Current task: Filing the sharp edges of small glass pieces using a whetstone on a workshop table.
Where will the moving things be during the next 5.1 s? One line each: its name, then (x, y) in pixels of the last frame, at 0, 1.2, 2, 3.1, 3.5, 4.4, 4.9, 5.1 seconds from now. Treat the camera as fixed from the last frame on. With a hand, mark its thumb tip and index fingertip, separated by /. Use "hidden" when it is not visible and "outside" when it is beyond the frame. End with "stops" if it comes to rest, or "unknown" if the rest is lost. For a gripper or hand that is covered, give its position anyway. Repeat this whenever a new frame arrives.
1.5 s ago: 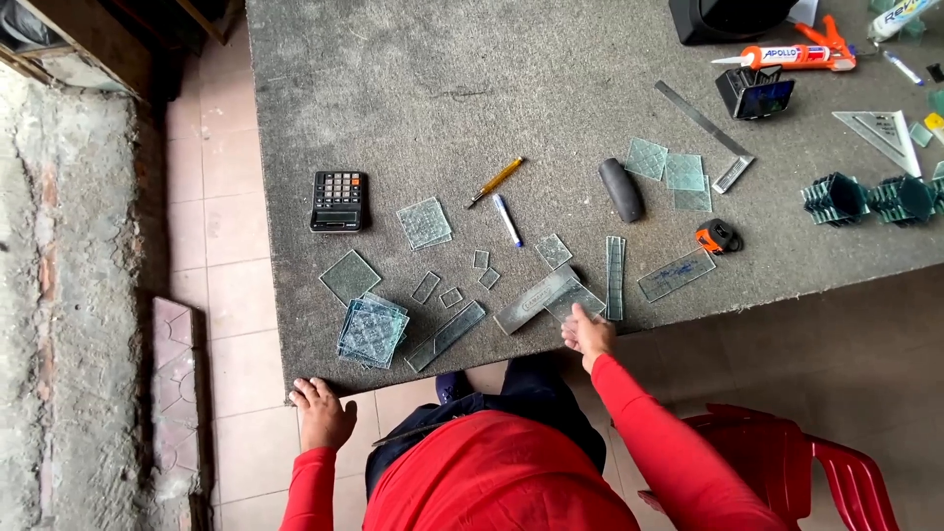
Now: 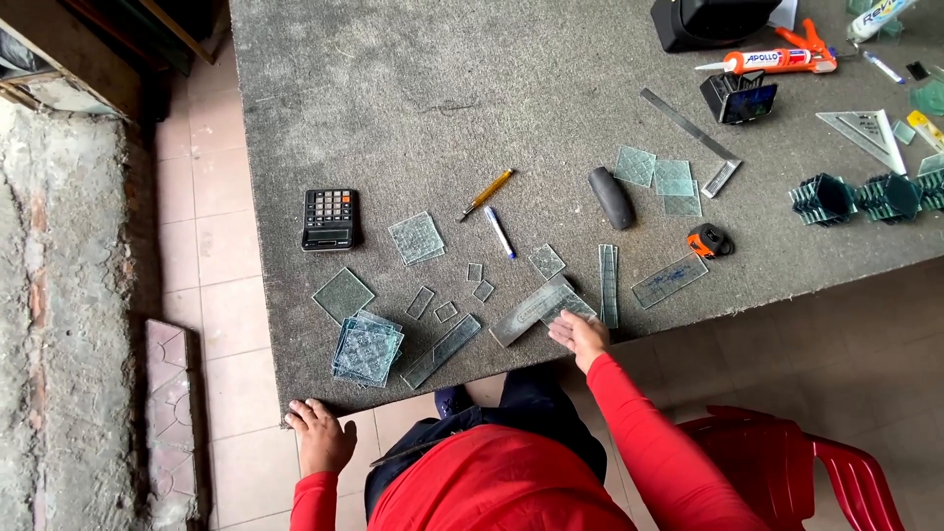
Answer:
square patterned glass piece: (568, 310) (549, 318) (506, 294) (394, 238) stops
square patterned glass piece: (674, 177) (674, 177) (674, 177) (674, 177) (674, 177) (679, 167) (663, 200) (608, 275)
right hand: (561, 311)/(561, 315) (551, 330)/(524, 322) (505, 287)/(504, 281) (561, 243)/(559, 232) (606, 220)/(605, 207) (679, 175)/(674, 138) (668, 209)/(668, 197) (611, 277)/(612, 273)

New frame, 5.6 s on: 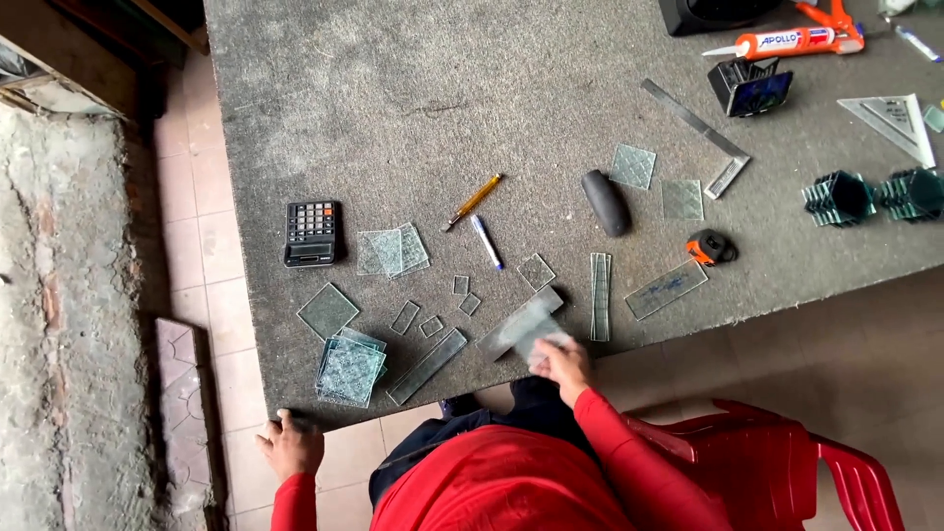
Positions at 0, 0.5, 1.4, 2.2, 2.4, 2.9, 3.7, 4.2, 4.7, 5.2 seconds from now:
square patterned glass piece: (541, 341) (576, 304) (532, 339) (532, 338) (532, 334) (526, 335) (525, 327) (544, 327) (516, 333) (546, 318)
right hand: (533, 342)/(536, 341) (572, 313)/(578, 308) (537, 343)/(536, 350) (536, 345)/(528, 344) (542, 341)/(521, 336) (529, 343)/(519, 347) (527, 345)/(517, 344) (541, 347)/(519, 341) (514, 336)/(512, 332) (543, 340)/(542, 318)

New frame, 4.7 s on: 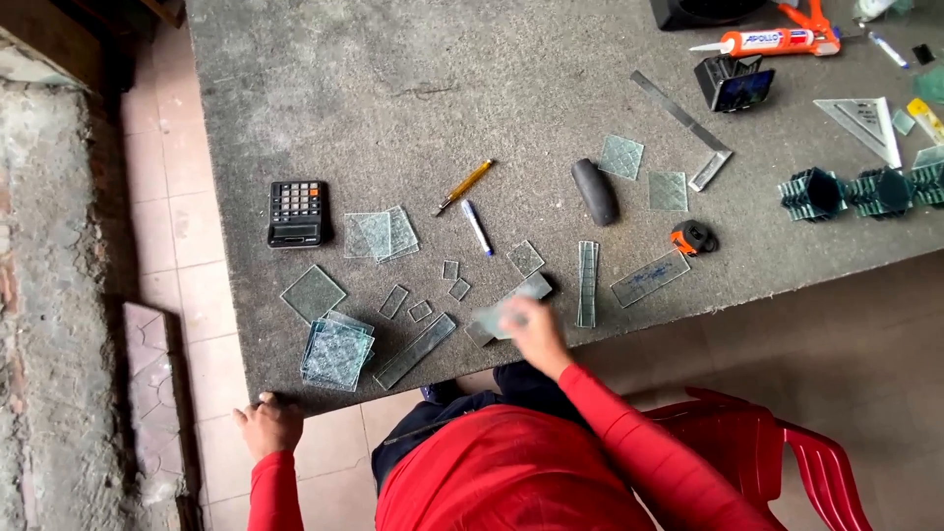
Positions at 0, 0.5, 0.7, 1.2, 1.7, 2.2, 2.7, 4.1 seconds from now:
square patterned glass piece: (509, 316) (539, 301) (522, 307) (511, 327) (540, 306) (525, 318) (500, 338) (544, 316)
right hand: (507, 319)/(505, 315) (536, 324)/(535, 302) (532, 317)/(528, 301) (529, 337)/(503, 330) (544, 317)/(519, 304) (528, 328)/(501, 326) (508, 351)/(482, 349) (544, 342)/(539, 312)

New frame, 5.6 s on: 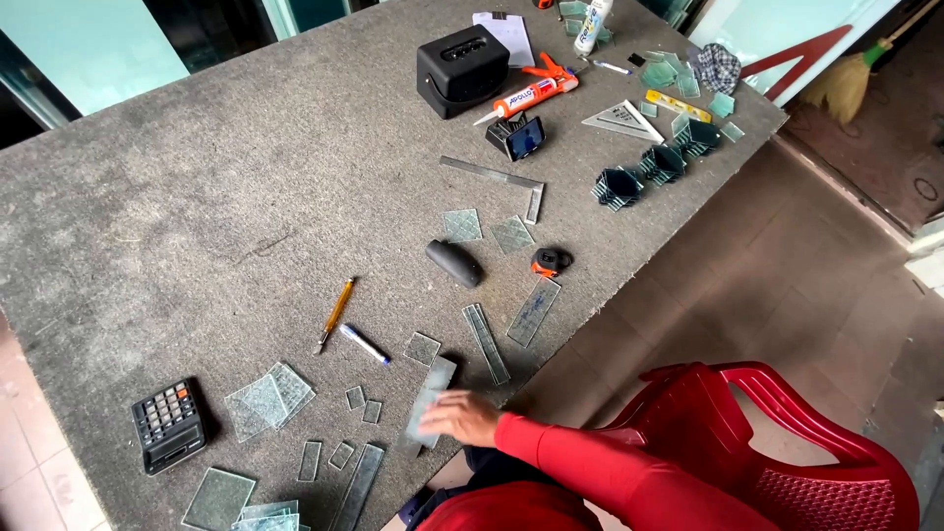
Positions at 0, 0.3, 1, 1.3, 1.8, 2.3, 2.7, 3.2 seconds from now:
square patterned glass piece: (431, 417) (431, 412) (432, 396) (432, 400) (439, 395) (450, 379) (432, 414) (413, 390)
right hand: (439, 414)/(419, 421) (442, 408)/(426, 412) (440, 403)/(411, 410) (442, 406)/(410, 414) (429, 401)/(438, 397) (436, 387)/(440, 390) (421, 417)/(427, 423) (418, 401)/(414, 394)

